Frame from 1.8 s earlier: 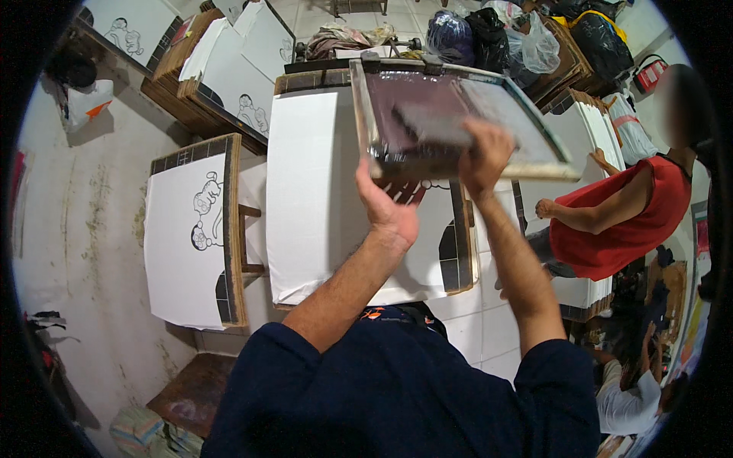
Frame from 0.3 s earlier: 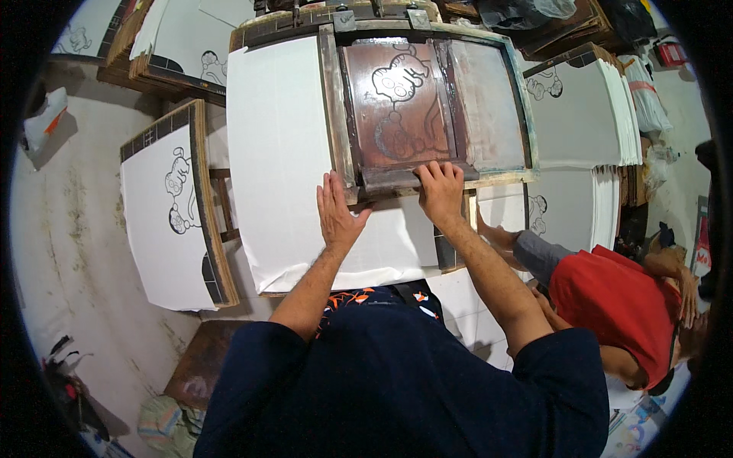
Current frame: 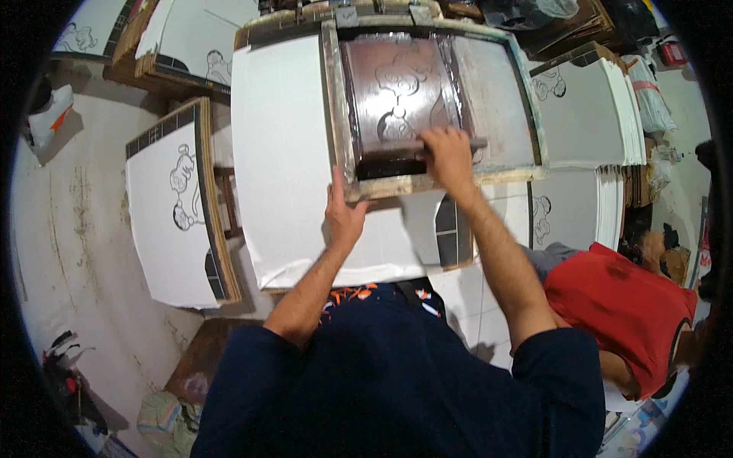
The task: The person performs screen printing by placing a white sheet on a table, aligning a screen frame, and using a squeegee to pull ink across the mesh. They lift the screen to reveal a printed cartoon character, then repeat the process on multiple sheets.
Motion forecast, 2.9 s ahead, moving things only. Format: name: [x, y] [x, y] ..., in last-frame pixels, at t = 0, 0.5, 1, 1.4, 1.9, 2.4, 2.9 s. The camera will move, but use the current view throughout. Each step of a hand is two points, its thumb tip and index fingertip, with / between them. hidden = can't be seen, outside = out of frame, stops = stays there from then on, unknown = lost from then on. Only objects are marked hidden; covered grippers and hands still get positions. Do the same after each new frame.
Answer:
wooden screen printing frame: [433, 105] [428, 102] [428, 98] [442, 64] outside outside hidden
ink-stained squeegee: [421, 148] [414, 96] [417, 72] [460, 50] hidden hidden hidden
left hand: [369, 201]/[334, 167] [369, 210]/[334, 175] [368, 210]/[331, 173] [372, 153]/[296, 95] [240, 268]/[223, 255] [232, 276]/[220, 258] [235, 216]/[227, 187]
right hand: [426, 154]/[422, 140] [421, 102]/[412, 85] [425, 83]/[418, 62] [495, 83]/[494, 54] unknown

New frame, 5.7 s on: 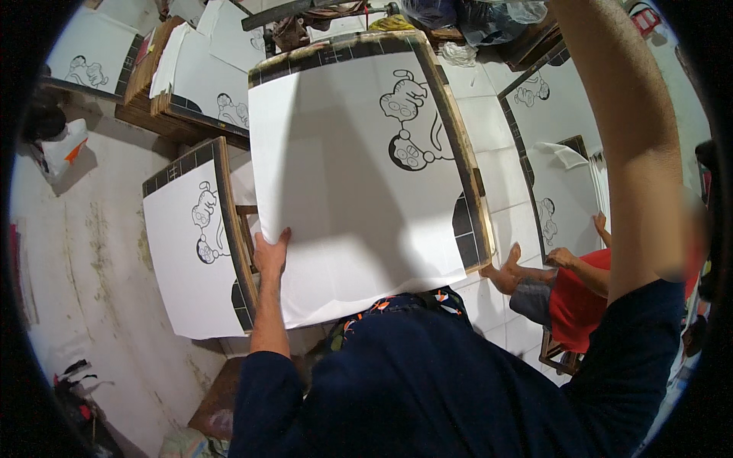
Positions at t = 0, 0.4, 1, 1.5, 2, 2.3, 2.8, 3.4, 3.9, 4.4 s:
wooden screen printing frame: hidden outside [443, 114] [429, 126] [426, 129] [428, 130] [424, 135] [431, 130] stops
ink-stained squeegee: hidden hidden [439, 147] [404, 75] [391, 88] [417, 143] [404, 66] [435, 151] [417, 107] [412, 118]
board with white cartoon sheet: [361, 183] [363, 179] [337, 178] stops
left hand: [289, 229]/[268, 235] [292, 232]/[266, 238] [344, 194]/[371, 192] [392, 228]/[354, 201] [389, 230]/[357, 202] [389, 228]/[355, 201] [384, 236]/[352, 208] [385, 227]/[353, 200] [389, 232]/[357, 204] [390, 234]/[359, 206]

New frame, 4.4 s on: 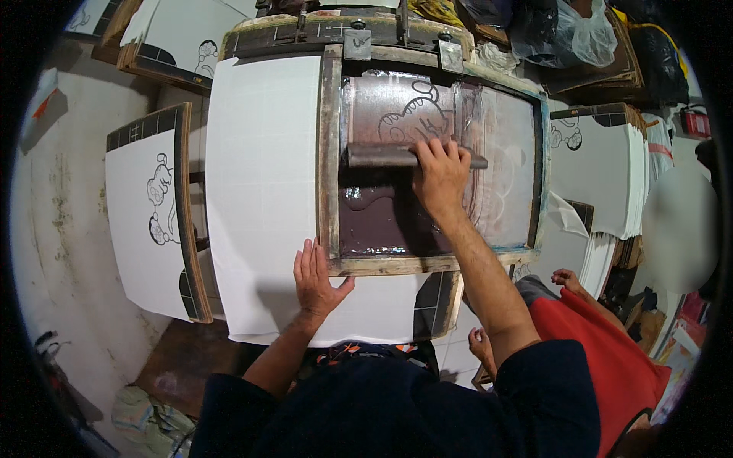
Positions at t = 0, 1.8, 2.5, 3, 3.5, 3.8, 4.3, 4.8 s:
wooden screen printing frame: [433, 163] [435, 175] [433, 169] [447, 186] [605, 118] [650, 110] [637, 98] outside
ink-stained squeegee: [416, 157] [421, 228] [410, 62] [432, 242] hidden hidden hidden hidden
left hand: [349, 276]/[320, 245] [349, 269]/[314, 233] [348, 276]/[313, 240] [361, 274]/[309, 226] [195, 211]/[180, 198] [213, 276]/[198, 258] [207, 279]/[191, 265] [192, 265]/[186, 238]
right hand: [422, 155]/[417, 141] [425, 236]/[425, 217] [421, 73]/[421, 52] [445, 263]/[448, 240] unknown

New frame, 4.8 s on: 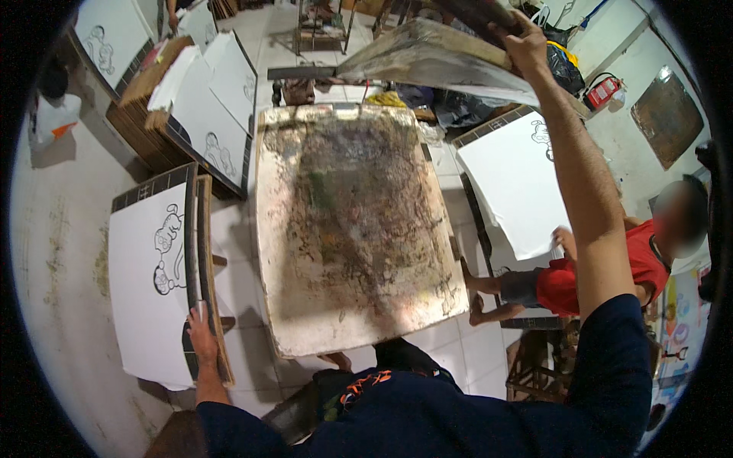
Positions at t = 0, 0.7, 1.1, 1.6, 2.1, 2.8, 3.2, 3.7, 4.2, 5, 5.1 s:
wooden screen printing frame: [447, 63] [464, 68] [474, 76] [467, 76] [473, 82] [427, 191] [412, 198] [409, 200] [409, 200] [416, 197] [417, 194]
ink-stained squeegee: [481, 16] hidden hidden hidden hidden [425, 221] [393, 153] [393, 169] [394, 179] [412, 222] [415, 225]
board with white cartoon sheet: [158, 281] [305, 273] [309, 258] [342, 240] [341, 240] [322, 243] stops
left hand: [208, 328]/[203, 299] [309, 314]/[287, 298] [243, 328]/[225, 331] [272, 304]/[253, 308] [269, 294]/[243, 299] [342, 257]/[359, 262] [378, 292]/[345, 262] [376, 295]/[345, 265] [374, 292]/[344, 263] [374, 280]/[341, 253] [375, 280]/[342, 251]
right hand: [493, 24]/[501, 12] [487, 26]/[501, 13] [486, 23]/[497, 14] outside outside [434, 226]/[430, 214] [396, 154]/[391, 148] [397, 172]/[392, 162] [400, 187]/[395, 171] [416, 233]/[412, 218] [417, 233]/[415, 217]

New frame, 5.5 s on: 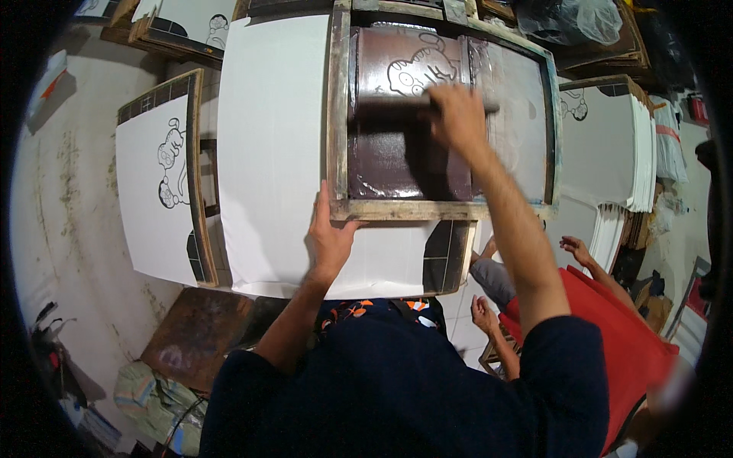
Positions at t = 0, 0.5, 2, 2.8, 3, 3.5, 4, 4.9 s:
wooden screen printing frame: [441, 114] [442, 113] outside outside outside outside outside outside
ink-stained squeegee: [426, 106] [426, 88] hidden hidden hidden hidden hidden hidden
board with white cartoon sheet: [164, 183] [164, 183] [168, 185] [157, 184] [164, 179] [313, 182] [346, 149] [355, 134]
left hand: [352, 217]/[321, 180] [354, 219]/[322, 182] [220, 258]/[199, 246] [208, 245]/[196, 216] [232, 206]/[221, 173] [314, 260]/[287, 245] [252, 233]/[231, 231] [254, 211]/[228, 212]
right hand: [427, 115]/[428, 97] [436, 95]/[428, 78] unknown

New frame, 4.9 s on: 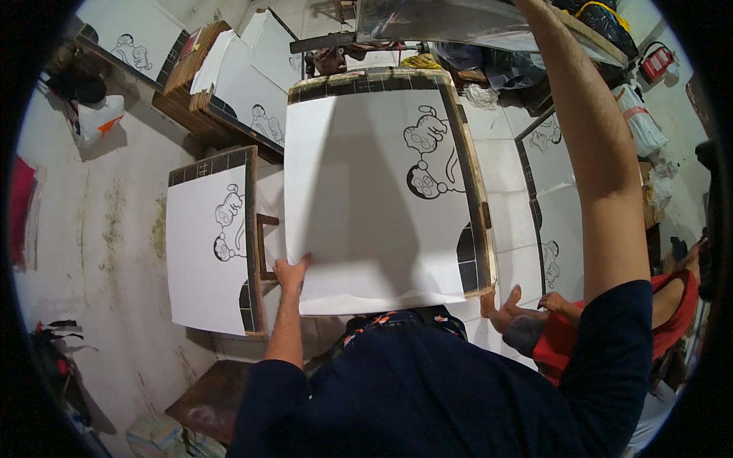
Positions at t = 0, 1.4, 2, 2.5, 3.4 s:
wooden screen printing frame: [481, 25] [445, 164] stops
ink-stained squeegee: hidden [420, 118] [441, 213] [442, 195] [438, 173]
board with white cartoon sheet: [384, 195] [356, 205] stops
left hand: [308, 256]/[282, 261] [403, 250]/[371, 220] [402, 245]/[372, 212] [402, 237]/[369, 208] [401, 244]/[368, 215]
right hand: outside [422, 127]/[422, 115] [447, 219]/[441, 207] [443, 200]/[441, 186] [446, 183]/[438, 165]

